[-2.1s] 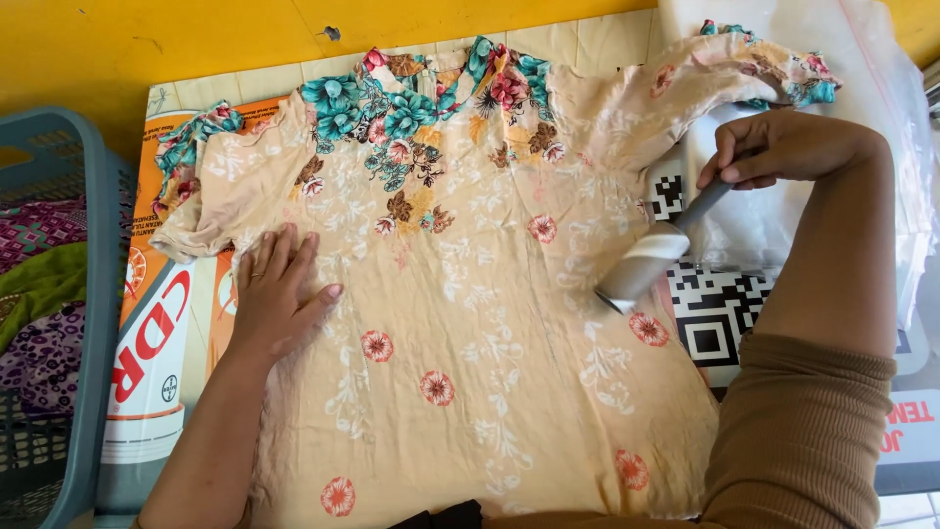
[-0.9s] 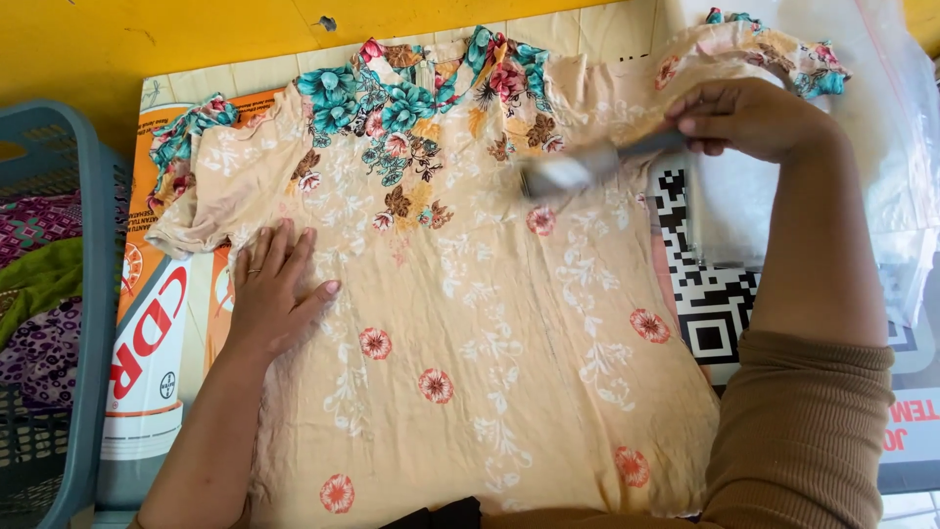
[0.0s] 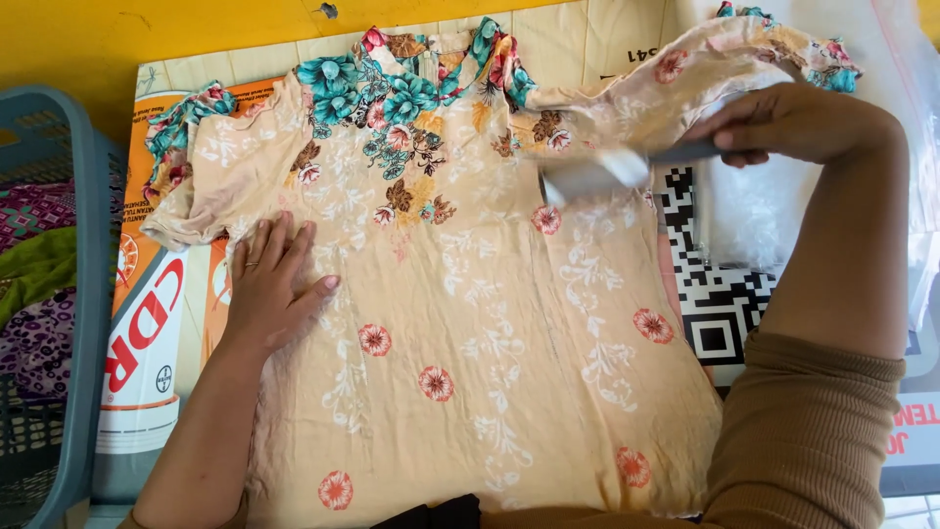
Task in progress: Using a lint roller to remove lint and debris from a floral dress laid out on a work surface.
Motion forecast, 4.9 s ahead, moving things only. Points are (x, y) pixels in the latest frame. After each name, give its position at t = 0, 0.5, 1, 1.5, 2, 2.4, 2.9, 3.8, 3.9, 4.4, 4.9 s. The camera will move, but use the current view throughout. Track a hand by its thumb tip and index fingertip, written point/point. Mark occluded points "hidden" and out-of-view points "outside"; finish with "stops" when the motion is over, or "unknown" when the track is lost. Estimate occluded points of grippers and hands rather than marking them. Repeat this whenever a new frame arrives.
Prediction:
lint roller with gray handle: (629, 166) (476, 105) (339, 426) (345, 389) (347, 371) (352, 323) (352, 322) (327, 440) (342, 337) (327, 373) (356, 371)
left hand: (331, 277)/(311, 223) (225, 243)/(238, 224) (267, 278)/(264, 258) (266, 274)/(261, 251) stops
right hand: (719, 143)/(688, 139) (562, 154)/(538, 131) (414, 435)/(385, 413) (422, 405)/(380, 380) (416, 397)/(395, 367) (413, 355)/(404, 328) (413, 356)/(403, 325) (391, 434)/(378, 417) (407, 363)/(395, 332) (395, 387)/(380, 360) (419, 366)/(406, 354)

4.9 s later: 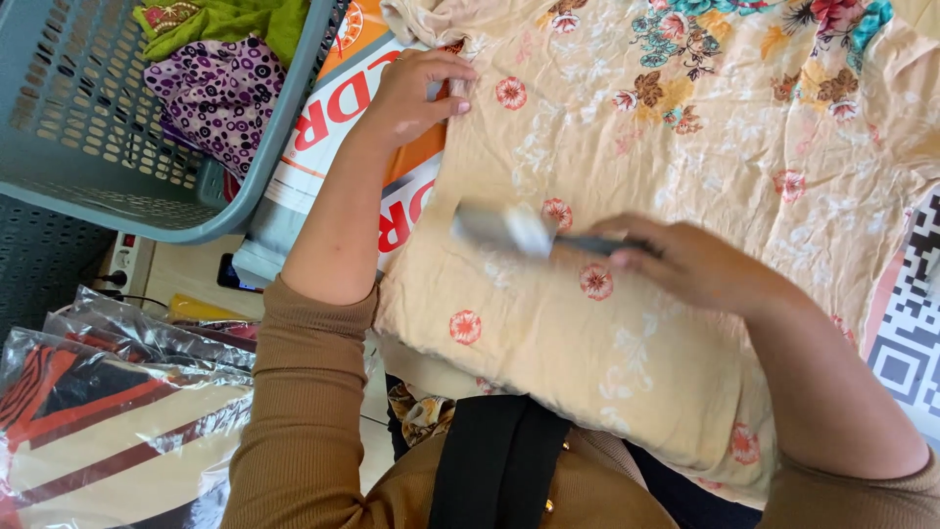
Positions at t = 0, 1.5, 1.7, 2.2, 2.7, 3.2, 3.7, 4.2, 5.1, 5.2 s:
lint roller with gray handle: (538, 235) (558, 355) (587, 187) (577, 198) (586, 187) (572, 240) (595, 239) (679, 234) (640, 410) (640, 348)
left hand: (469, 106)/(476, 77) (467, 106)/(477, 76) (467, 106)/(475, 78) (469, 105)/(477, 73) (522, 133)/(530, 80) (522, 135)/(530, 82) (521, 142)/(528, 89) (530, 100)/outside (612, 257)/(597, 243) (624, 284)/(615, 280)
right hand: (614, 257)/(588, 243) (628, 338)/(597, 343) (648, 225)/(632, 210) (643, 231)/(622, 213) (652, 220)/(623, 196) (648, 259)/(608, 239) (667, 252)/(630, 230) (748, 288)/(720, 254) (720, 406)/(678, 388) (712, 362)/(678, 345)

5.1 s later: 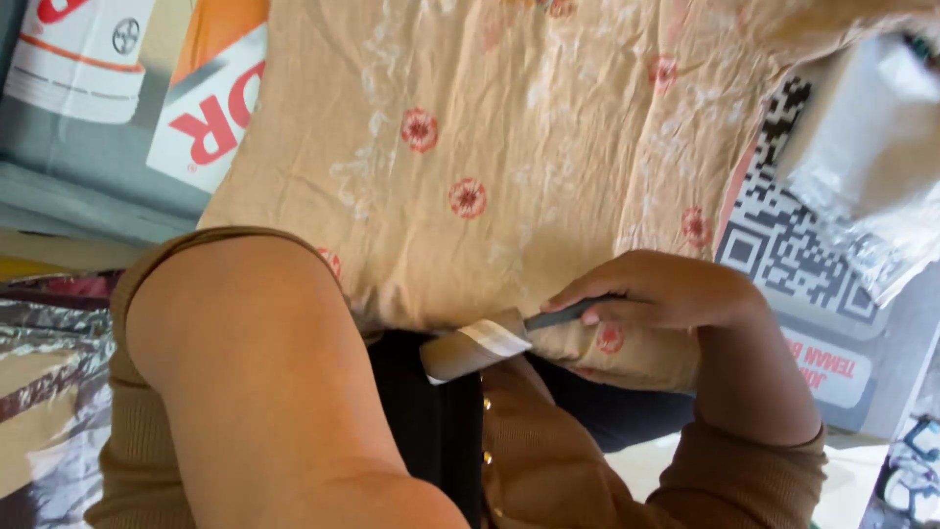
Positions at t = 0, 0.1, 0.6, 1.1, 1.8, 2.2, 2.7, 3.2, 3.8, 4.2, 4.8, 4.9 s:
lint roller with gray handle: (507, 334) (510, 270) (525, 257) (533, 251) (565, 199) (610, 167) (609, 174) (601, 211) (637, 167) (598, 262) (628, 208) (649, 174)
left hand: (447, 167)/(410, 145) (460, 200)/(432, 193) (520, 204)/(510, 252) (433, 31)/outside (419, 19)/outside (420, 53)/(422, 9) (431, 66)/(428, 9) (428, 64)/(426, 12) (422, 58)/(427, 10) stops
right hand: (578, 321)/(544, 308) (576, 279)/(548, 264) (606, 272)/(565, 252) (615, 267)/(575, 249) (632, 237)/(596, 212) (677, 212)/(648, 185) (679, 214)/(645, 189) (675, 244)/(642, 223) (701, 209)/(677, 188) (680, 266)/(641, 255) (699, 224)/(680, 226) (716, 200)/(699, 204)

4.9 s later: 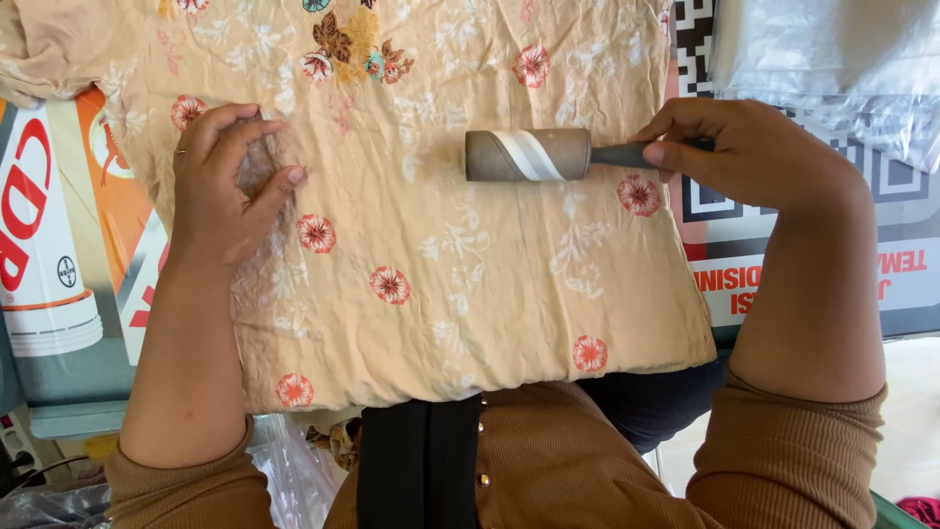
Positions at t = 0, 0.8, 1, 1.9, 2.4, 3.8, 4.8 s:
lint roller with gray handle: (571, 154) (602, 307) (589, 145) (592, 294) (609, 310) (589, 154) (597, 139)
right hand: (652, 151)/(642, 158) (663, 250)/(641, 251) (680, 145)/(660, 139) (658, 239)/(636, 248) (669, 252)/(648, 254) (674, 156)/(660, 149) (677, 143)/(666, 143)

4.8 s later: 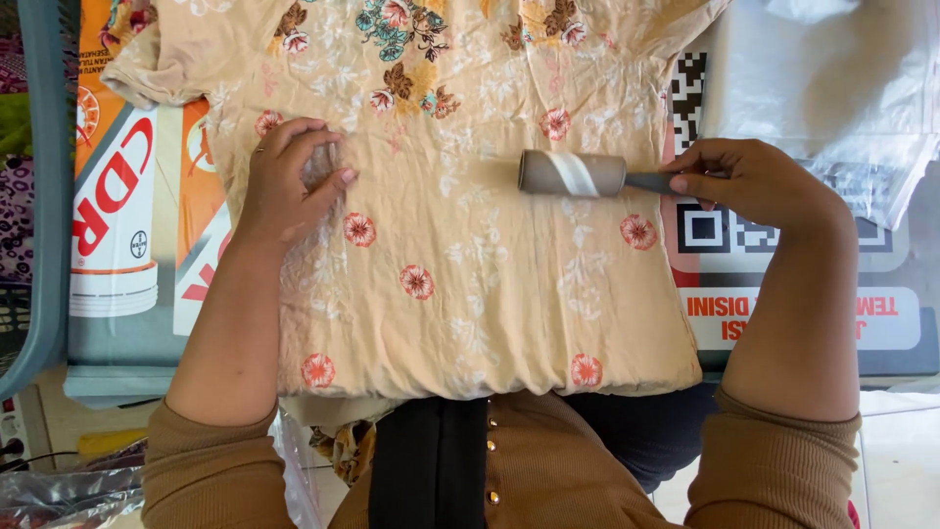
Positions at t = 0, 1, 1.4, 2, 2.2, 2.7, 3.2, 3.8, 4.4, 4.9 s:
lint roller with gray handle: (608, 176) (731, 166) (707, 182) (662, 195) (657, 312) (662, 348) (664, 348) (665, 279) (701, 187) (742, 159)
left hand: (348, 172)/(339, 139) (433, 188)/(435, 165) (565, 231)/(555, 239) (526, 191)/(525, 198) (465, 201)/(468, 161) (439, 201)/(436, 148) (439, 201)/(436, 148) (437, 203)/(433, 150) (439, 213)/(430, 163) (556, 246)/(558, 242)
right hand: (675, 182)/(666, 183) (781, 209)/(764, 202) (763, 216)/(755, 202) (732, 226)/(719, 207) (723, 300)/(701, 291) (721, 326)/(699, 317) (721, 317)/(701, 311) (738, 275)/(716, 265) (764, 231)/(751, 213) (792, 224)/(794, 198)

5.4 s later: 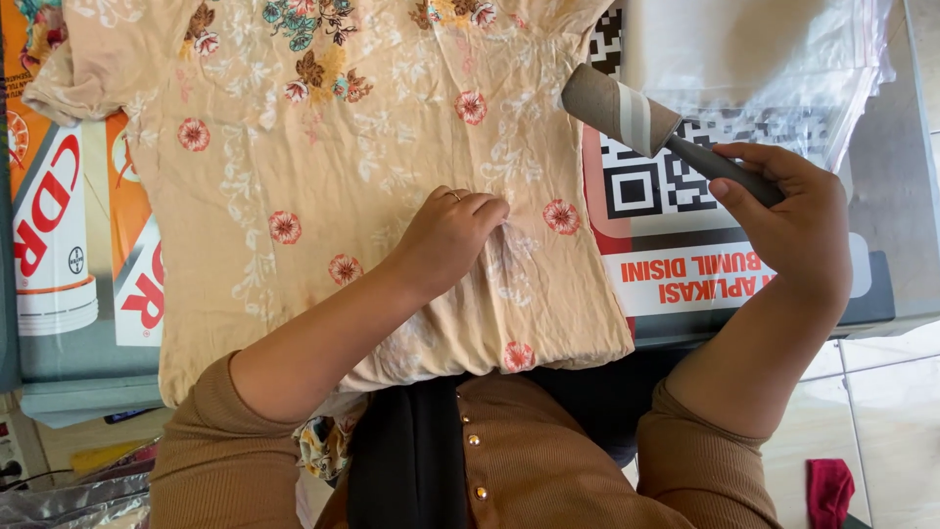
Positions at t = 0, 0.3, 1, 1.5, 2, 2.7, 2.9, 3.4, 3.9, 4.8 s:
lint roller with gray handle: (656, 128) (593, 199) (611, 299) (653, 279) (748, 46) (748, 46) (748, 46) (748, 46) (748, 46) hidden
peach floral dress: (367, 187) (367, 187) (367, 187) (367, 187) (367, 187) (384, 143) (385, 143) (368, 144) (366, 167) (317, 171)
left hand: (480, 218)/(493, 224) (462, 204)/(463, 206) (194, 342)/(183, 321) (214, 419)/(191, 381) (206, 347)/(188, 300) (231, 69)/(192, 23) (231, 69)/(192, 21) (193, 241)/(192, 216) (183, 411)/(194, 383) outside
right hand: (715, 183)/(721, 153) (677, 220)/(654, 198) (686, 284)/(657, 268) (728, 288)/(707, 264) (628, 67)/outside outside outside (560, 141)/(556, 136) (625, 353)/(615, 345) (776, 28)/(801, 26)

